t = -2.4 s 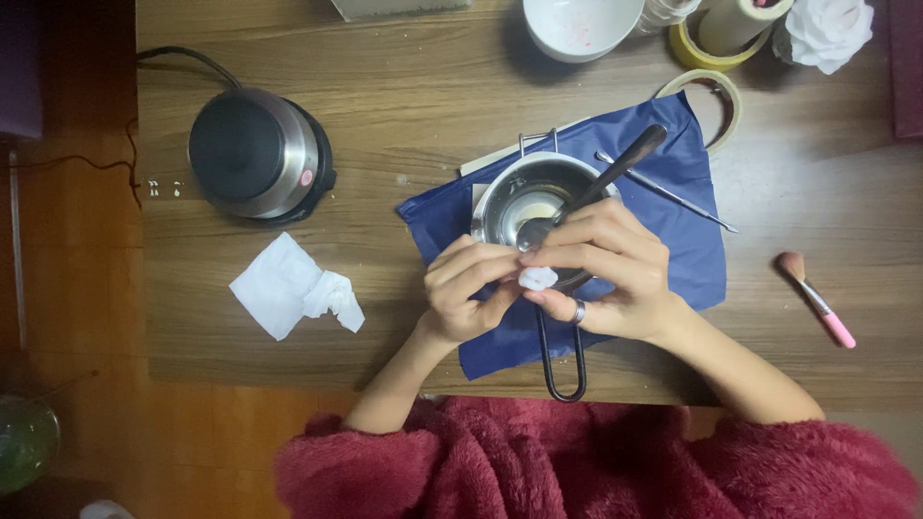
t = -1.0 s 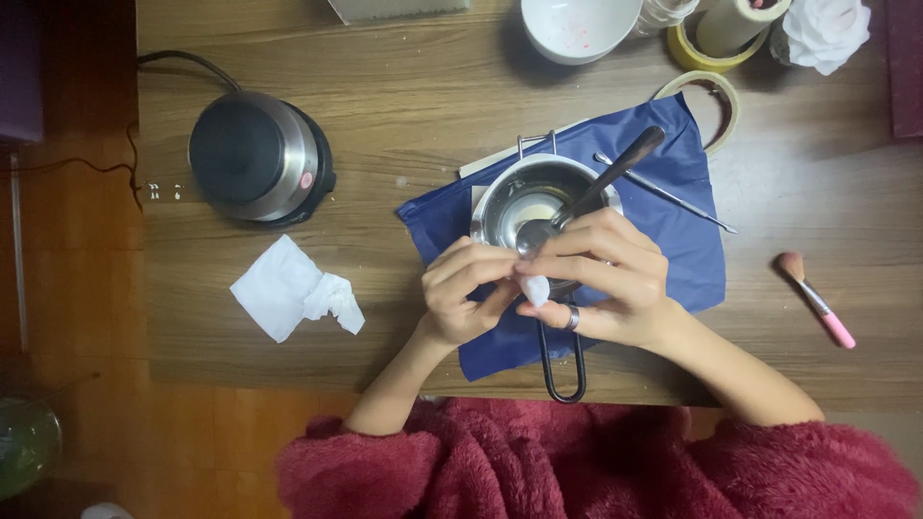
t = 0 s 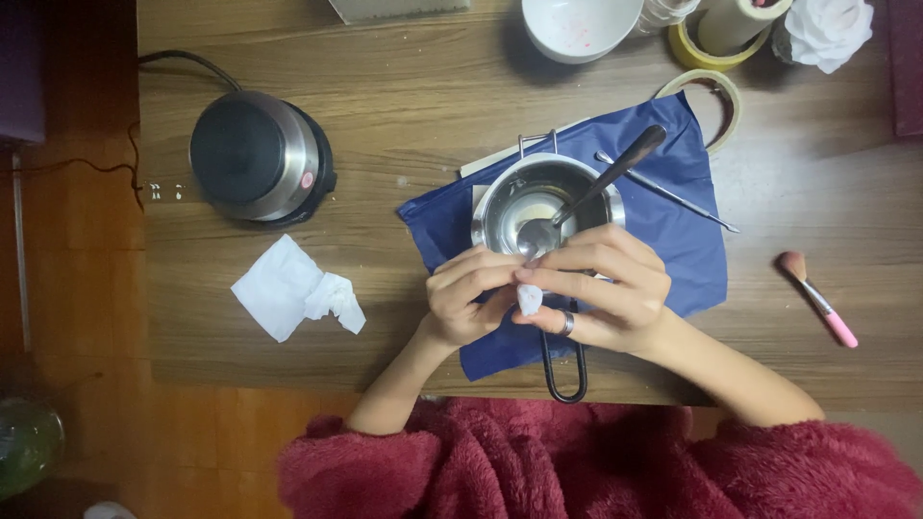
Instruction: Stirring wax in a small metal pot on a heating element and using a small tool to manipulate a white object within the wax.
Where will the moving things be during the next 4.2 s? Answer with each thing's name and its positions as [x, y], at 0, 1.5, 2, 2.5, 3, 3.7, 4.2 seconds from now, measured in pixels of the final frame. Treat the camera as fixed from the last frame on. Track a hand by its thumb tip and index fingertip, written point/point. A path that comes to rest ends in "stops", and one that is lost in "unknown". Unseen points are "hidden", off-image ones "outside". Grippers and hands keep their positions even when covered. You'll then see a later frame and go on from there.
small white wax flower: [529, 298] [461, 247] [460, 239] [479, 263] [476, 279] stops
thin metal sculpting tool: [666, 193] [658, 193] [711, 307] [580, 309] stops
left hand: [532, 280]/[531, 274] [473, 261]/[486, 248] [472, 257]/[492, 255] [502, 277]/[506, 271] [505, 293]/[505, 288] [504, 296]/[501, 290] [502, 293]/[507, 282]
right hand: [524, 308]/[520, 279] [655, 191]/[662, 193] [696, 254]/[686, 256] [541, 297]/[539, 283] [542, 304]/[537, 292] [542, 307]/[537, 296] [552, 303]/[542, 290]

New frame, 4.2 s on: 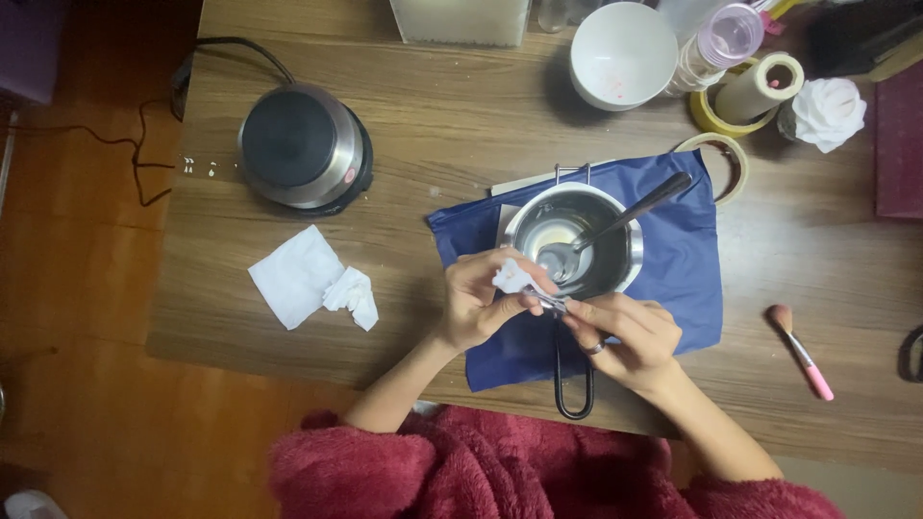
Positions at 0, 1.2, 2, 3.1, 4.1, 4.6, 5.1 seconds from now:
thin metal sculpting tool: [601, 329] [600, 327] [647, 304] [620, 307] stops
left hand: [540, 297]/[543, 289] [539, 295]/[545, 273] [533, 282]/[539, 258] [551, 292]/[555, 279] [554, 303]/[557, 284] stops
right hand: [574, 318]/[566, 305] [572, 316]/[564, 303] [623, 294]/[618, 282] [606, 296]/[594, 292] [593, 300]/[587, 295] [599, 300]/[589, 294] [602, 302]/[593, 294]

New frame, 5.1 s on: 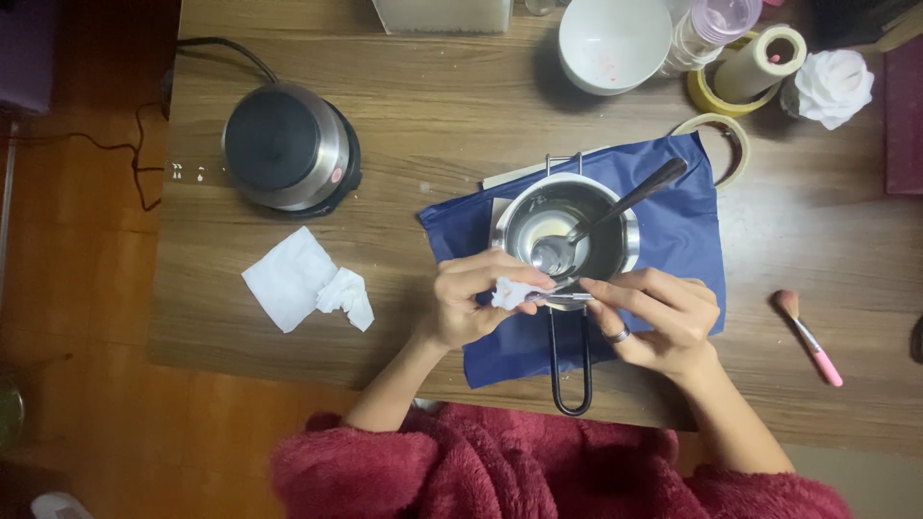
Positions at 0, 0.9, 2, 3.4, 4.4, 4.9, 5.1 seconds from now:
small white wax flower: [511, 293] [509, 292] [527, 272] [510, 301] [535, 270] [542, 256] [545, 245]
thin metal sculpting tool: [613, 300] [612, 300] [690, 314] [570, 352] [552, 336] [558, 324] [564, 314]
left hand: [540, 305]/[549, 281] [542, 305]/[549, 279] [518, 255]/[521, 251] [538, 319]/[524, 299] [324, 184]/[178, 176] [318, 196]/[179, 183] [308, 188]/[171, 187]
right hand: [594, 297]/[586, 289] [594, 297]/[584, 291] [669, 296]/[625, 279] [541, 316]/[545, 299] [514, 290]/[529, 289] [518, 281]/[523, 271] [521, 269]/[532, 267]

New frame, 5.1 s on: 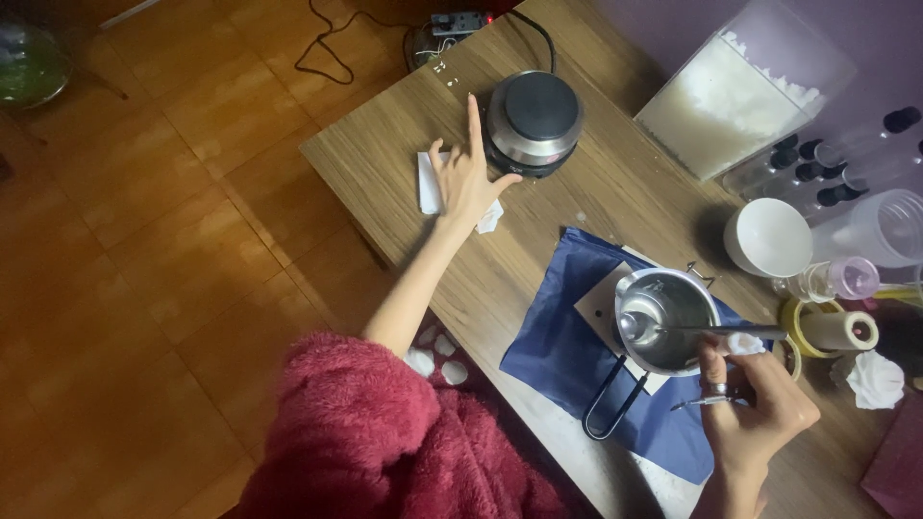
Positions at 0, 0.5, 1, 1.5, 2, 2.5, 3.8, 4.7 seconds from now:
small white wax flower: [743, 343] [765, 341] [760, 333] [776, 326] [713, 345] [778, 363] [778, 384] [777, 399]
thin metal sculpting tool: [717, 399] [737, 400] [734, 394] [766, 387] [717, 379] outside [917, 480] [919, 493]
left hand: [522, 177]/[470, 104] [524, 175]/[466, 102] [530, 175]/[471, 101] [570, 217]/[548, 161] [751, 354]/[745, 331] [768, 365]/[773, 349] [763, 385]/[777, 368] [763, 394]/[779, 381]
right hand: [711, 346]/[710, 351] [731, 346]/[730, 350] [729, 343]/[730, 344] [745, 335]/[749, 343] [710, 344]/[701, 333] outside [889, 433]/[869, 423] [915, 461]/[863, 434]

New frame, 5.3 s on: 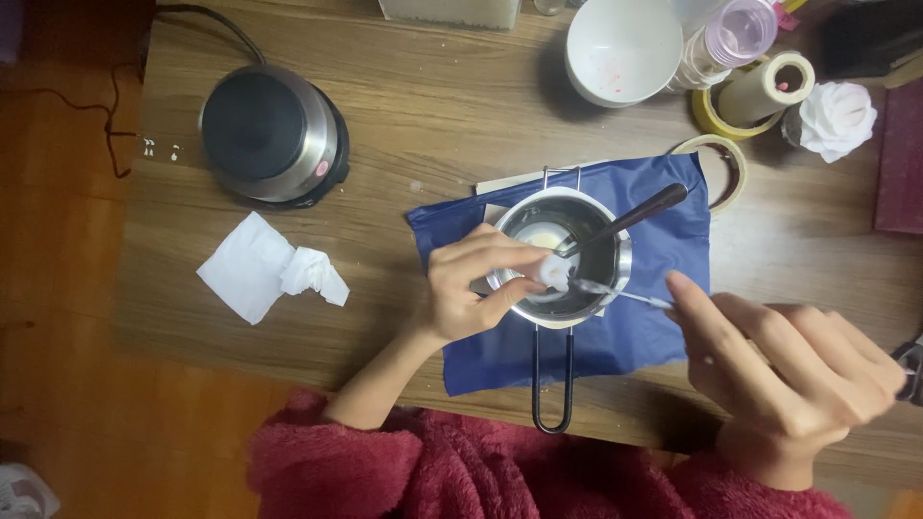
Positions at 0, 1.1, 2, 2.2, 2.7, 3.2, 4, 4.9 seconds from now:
small white wax flower: [554, 271] [540, 281] [564, 294] [567, 296] [565, 294] [528, 277] [534, 284] [555, 294]
thin metal sculpting tool: [728, 320] [670, 323] [715, 332] [721, 331] [726, 327] [671, 335] [669, 328] [706, 333]
left hand: [547, 282]/[541, 255] [535, 289]/[536, 261] [552, 291]/[558, 278] [553, 289]/[564, 281] [557, 299]/[564, 278] [529, 282]/[527, 260] [531, 281]/[531, 269] [545, 279]/[556, 277]
right hand: [702, 285]/[668, 278] [663, 301]/[619, 288] [699, 304]/[642, 294] [704, 301]/[646, 292] [689, 296]/[649, 286] [704, 322]/[619, 297] [708, 322]/[620, 292] [704, 308]/[639, 291]

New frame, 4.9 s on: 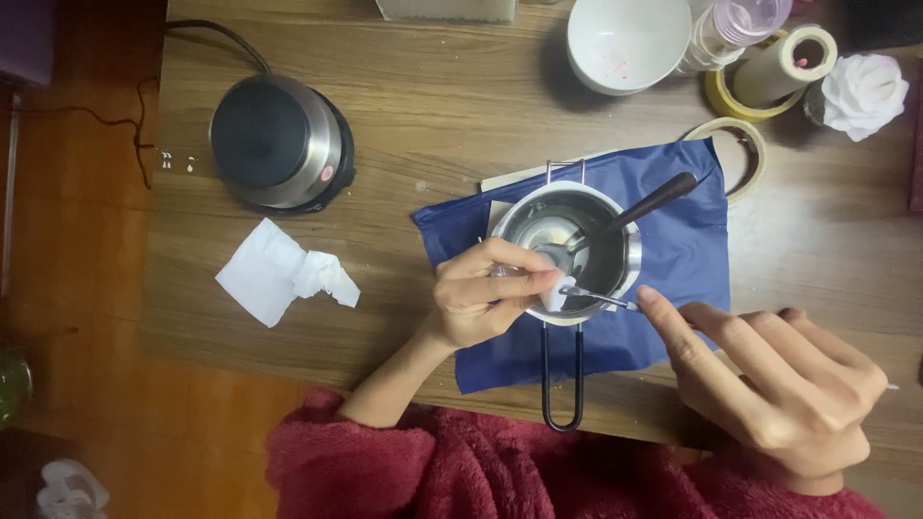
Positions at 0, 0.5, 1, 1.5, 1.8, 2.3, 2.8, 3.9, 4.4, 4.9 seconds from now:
small white wax flower: [557, 293] [560, 292] [539, 277] [538, 297] [542, 297] [548, 303] [554, 314] [540, 305] [545, 306] [560, 323]
thin metal sculpting tool: [711, 332] [723, 321] [713, 330] [684, 336] [688, 336] [700, 343] [715, 339] [695, 345] [696, 349] [723, 346]
left hand: [547, 278]/[556, 277] [552, 287]/[559, 279] [538, 284]/[530, 245] [532, 286]/[535, 279] [533, 285]/[536, 277] [536, 285]/[541, 285] [544, 295]/[552, 291] [536, 287]/[527, 292] [539, 290]/[532, 295] [549, 297]/[546, 310]
right hand: [709, 305]/[641, 289] [692, 292]/[647, 280] [708, 308]/[648, 291] [721, 322]/[627, 299] [726, 314]/[628, 295] [732, 317]/[634, 294] [731, 310]/[640, 298] [720, 302]/[637, 301] [742, 321]/[634, 298] [728, 326]/[643, 299]

